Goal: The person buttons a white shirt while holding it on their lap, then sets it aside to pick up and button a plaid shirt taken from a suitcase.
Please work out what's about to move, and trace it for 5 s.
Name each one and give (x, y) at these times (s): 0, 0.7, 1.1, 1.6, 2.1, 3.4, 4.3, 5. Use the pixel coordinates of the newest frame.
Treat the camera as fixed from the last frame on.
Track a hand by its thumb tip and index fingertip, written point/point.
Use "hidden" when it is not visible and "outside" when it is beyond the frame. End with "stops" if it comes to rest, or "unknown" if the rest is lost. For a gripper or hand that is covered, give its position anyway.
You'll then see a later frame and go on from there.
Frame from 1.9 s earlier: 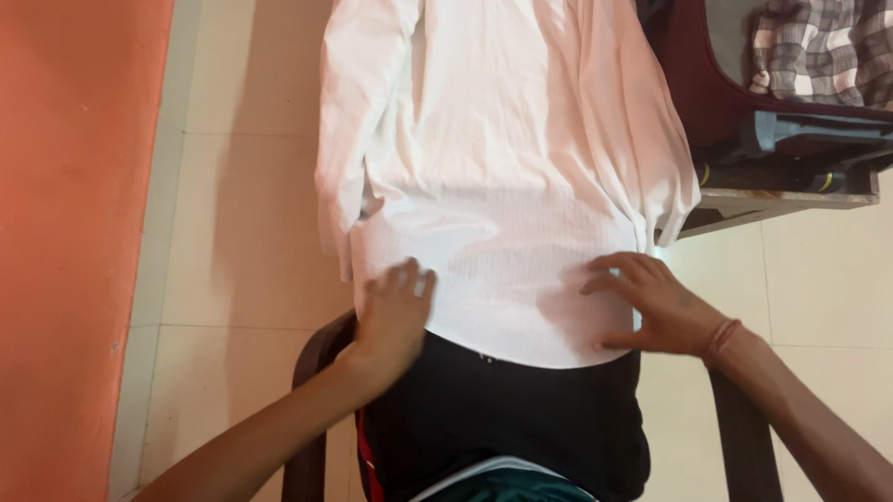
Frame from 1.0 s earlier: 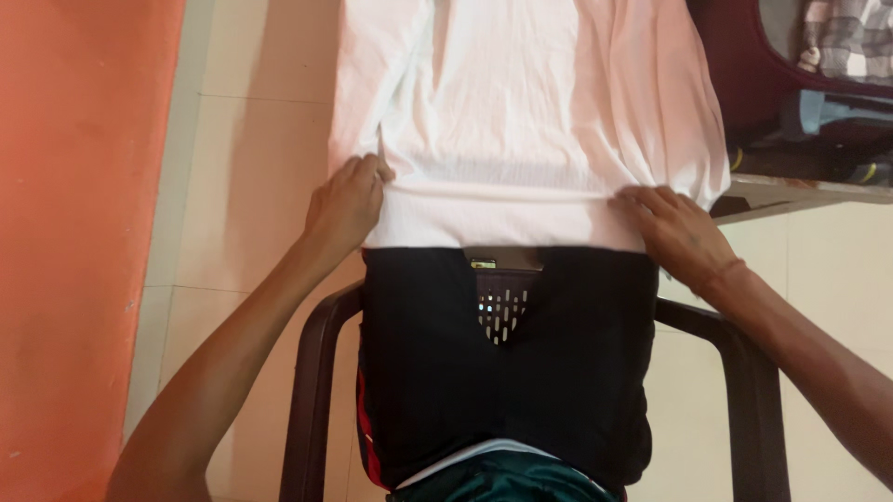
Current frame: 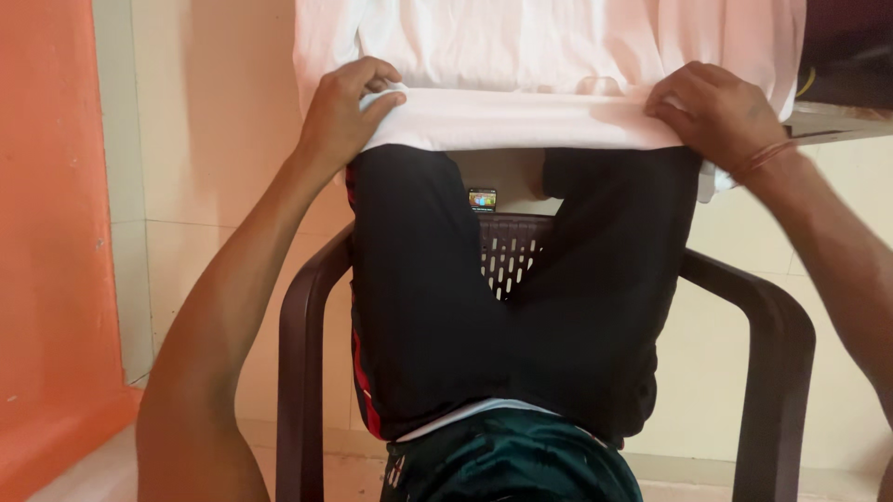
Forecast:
white shirt: (544, 56) (551, 67) (546, 70) (553, 63) (546, 52) (548, 46) (542, 16) outside
left hand: (401, 98)/(394, 84) (376, 112)/(384, 106) (360, 132)/(377, 98) (361, 151)/(379, 119) (437, 118)/(433, 118) (476, 165)/(474, 153) (487, 167)/(481, 156) (529, 147)/(528, 138)
right hand: (656, 107)/(665, 103) (697, 133)/(687, 123) (692, 136)/(678, 118) (682, 194)/(678, 172) (667, 118)/(654, 115) (556, 181)/(558, 170) (537, 160)/(541, 152) (544, 151)/(551, 148)

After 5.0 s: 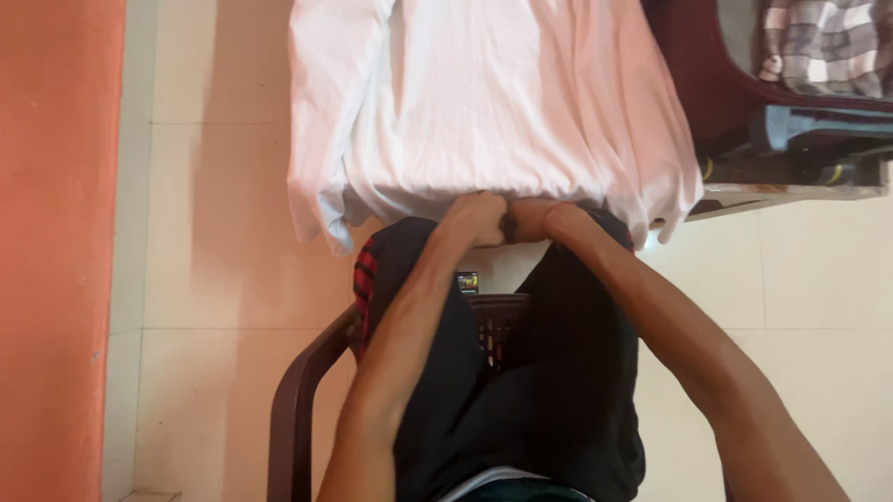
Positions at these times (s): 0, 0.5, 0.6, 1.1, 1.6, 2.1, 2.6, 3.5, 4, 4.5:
gray plaid shirt: (830, 47) (830, 47) (830, 47) (830, 47) (869, 24) (869, 22) (856, 25) (799, 29) (771, 64) (776, 57)
left hand: (493, 232)/(492, 224) (468, 153)/(480, 153) (460, 147)/(473, 144) (453, 138)/(464, 133) (458, 137)/(467, 130) (462, 140)/(471, 134) (464, 143)/(473, 137) (466, 142)/(474, 136) (471, 145)/(477, 139) (490, 165)/(487, 145)
right hand: (506, 235)/(513, 231) (530, 177)/(518, 168) (571, 128)/(554, 114) (830, 9)/outside (774, 40)/(840, 14) (763, 51)/(828, 29) (766, 48)/(820, 33) (777, 29)/(786, 25) (778, 42)/(776, 39) (776, 44)/(777, 45)

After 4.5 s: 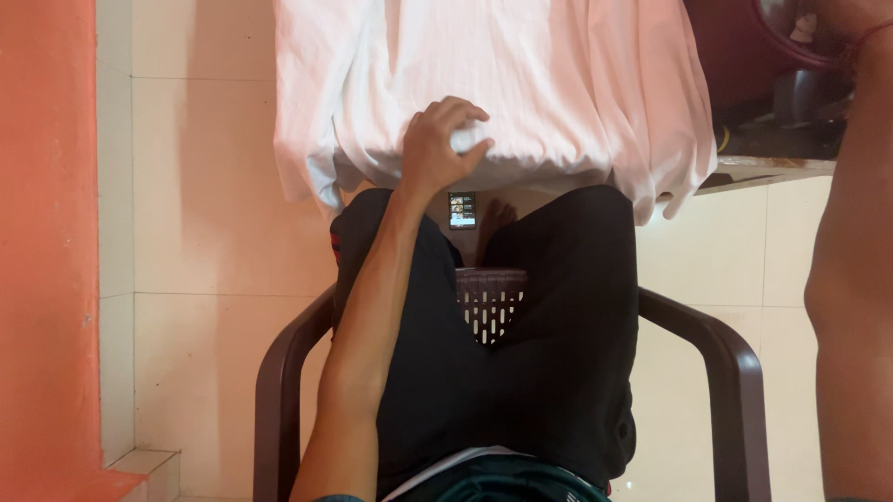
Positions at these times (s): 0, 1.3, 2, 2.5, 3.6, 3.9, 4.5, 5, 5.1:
gray plaid shirt: (805, 27) outside outside outside outside outside outside outside outside
left hand: (487, 145)/(485, 123) (460, 219)/(479, 177) (499, 222)/(489, 206) (489, 218)/(480, 193) (479, 219)/(468, 188) (482, 222)/(475, 197) (500, 222)/(489, 189) stops
right hand: (803, 10)/(804, 11) (801, 10)/(835, 2) (799, 12)/(845, 0) (814, 11)/(850, 2) (805, 4)/outside outside (773, 39)/outside outside outside

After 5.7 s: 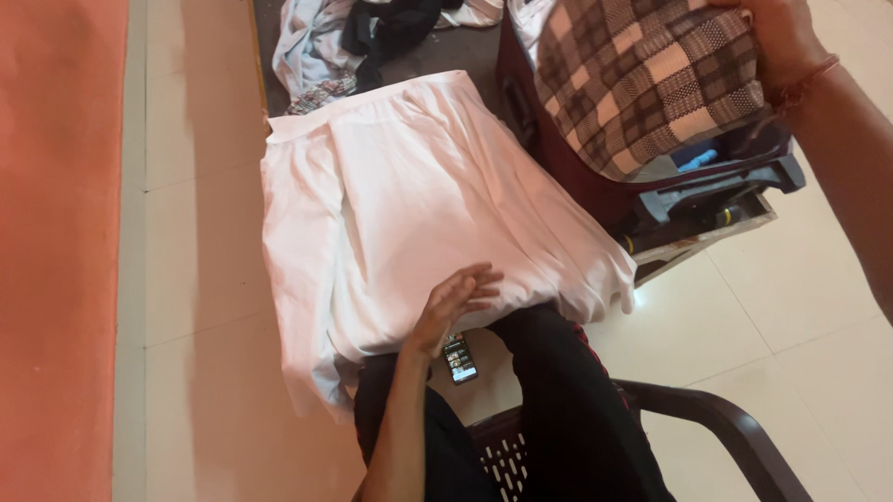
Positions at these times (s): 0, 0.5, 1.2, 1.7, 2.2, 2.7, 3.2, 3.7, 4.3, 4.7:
gray plaid shirt: (649, 77) (467, 166) (406, 195) (410, 208) (419, 209) (403, 191) (383, 127) (387, 133) stops
left hand: (473, 283)/(490, 266) (392, 249)/(414, 213) (356, 254)/(378, 236) (380, 242)/(360, 236) (371, 211)/(369, 224) (352, 190)/(333, 189) (312, 123)/(279, 126) (321, 126)/(287, 110) (335, 118)/(315, 118) (331, 118)/(300, 112)
right hand: outside/(701, 10) (490, 120)/(474, 107) (367, 165)/(355, 150) (456, 194)/(473, 167) (441, 179)/(470, 170) (434, 158)/(446, 140) (430, 87)/(448, 68) (424, 99)/(443, 75) (412, 105)/(436, 86) (417, 98)/(427, 80)

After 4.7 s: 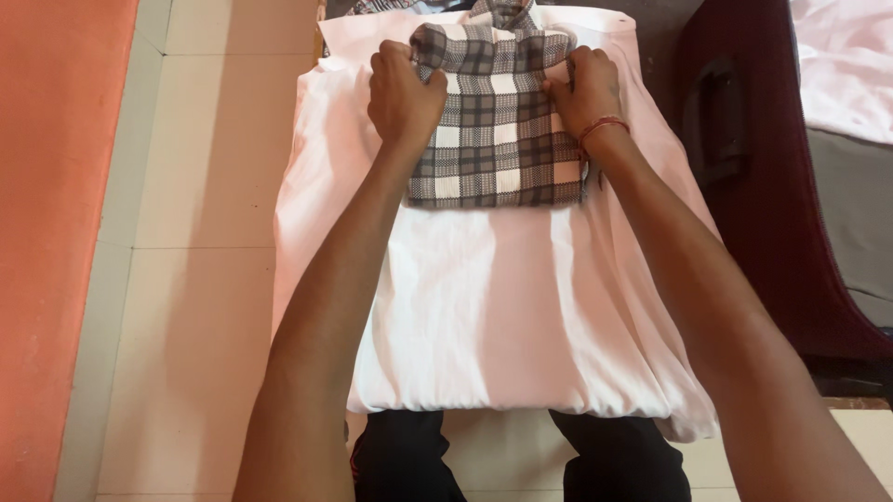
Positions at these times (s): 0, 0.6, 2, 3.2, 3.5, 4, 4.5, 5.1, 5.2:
gray plaid shirt: (495, 117) (490, 125) (498, 272) (487, 301) (483, 299) (481, 309) (482, 315) (481, 321) (480, 322)
left hand: (440, 75)/(404, 54) (432, 79)/(425, 40) (415, 342)/(439, 312) (443, 290)/(410, 258) (444, 283)/(404, 255) (440, 290)/(404, 263) (434, 290)/(419, 277) stops
right hand: (548, 83)/(570, 65) (551, 60)/(564, 35) (564, 355)/(565, 336) (538, 301)/(549, 281) (524, 285)/(549, 264) (516, 284)/(545, 263) (517, 284)/(542, 270) (526, 283)/(552, 273) (526, 284)/(554, 269)

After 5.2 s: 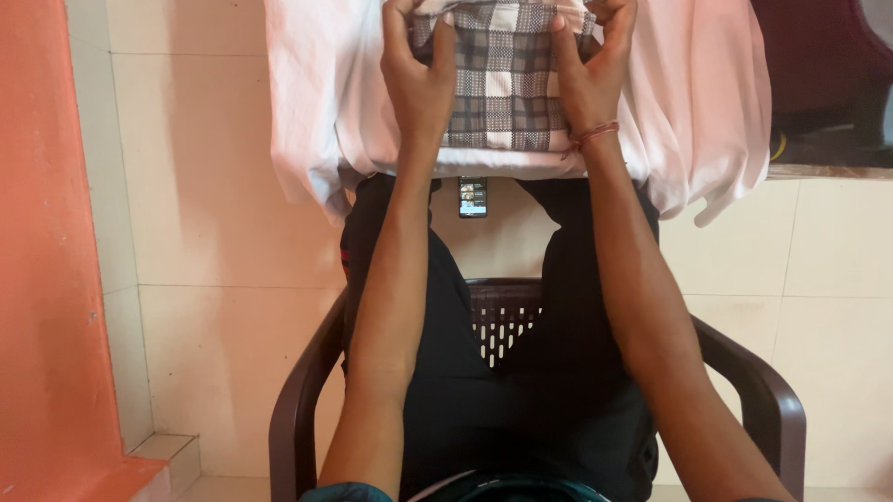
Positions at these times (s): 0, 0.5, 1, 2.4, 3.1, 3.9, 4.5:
gray plaid shirt: (502, 70) (502, 74) (505, 73) (504, 145) (506, 169) (507, 151) (509, 153)
left hand: (447, 18)/(427, 1) (428, 27)/(396, 9) (451, 40)/(421, 16) (438, 210)/(421, 183) (431, 293)/(442, 265) (489, 295)/(495, 245) (509, 280)/(489, 241)
right hand: (558, 23)/outside (539, 50)/(580, 2) (536, 59)/(588, 7) (581, 211)/(566, 167) (572, 277)/(549, 257) (534, 298)/(539, 250) (572, 267)/(553, 222)

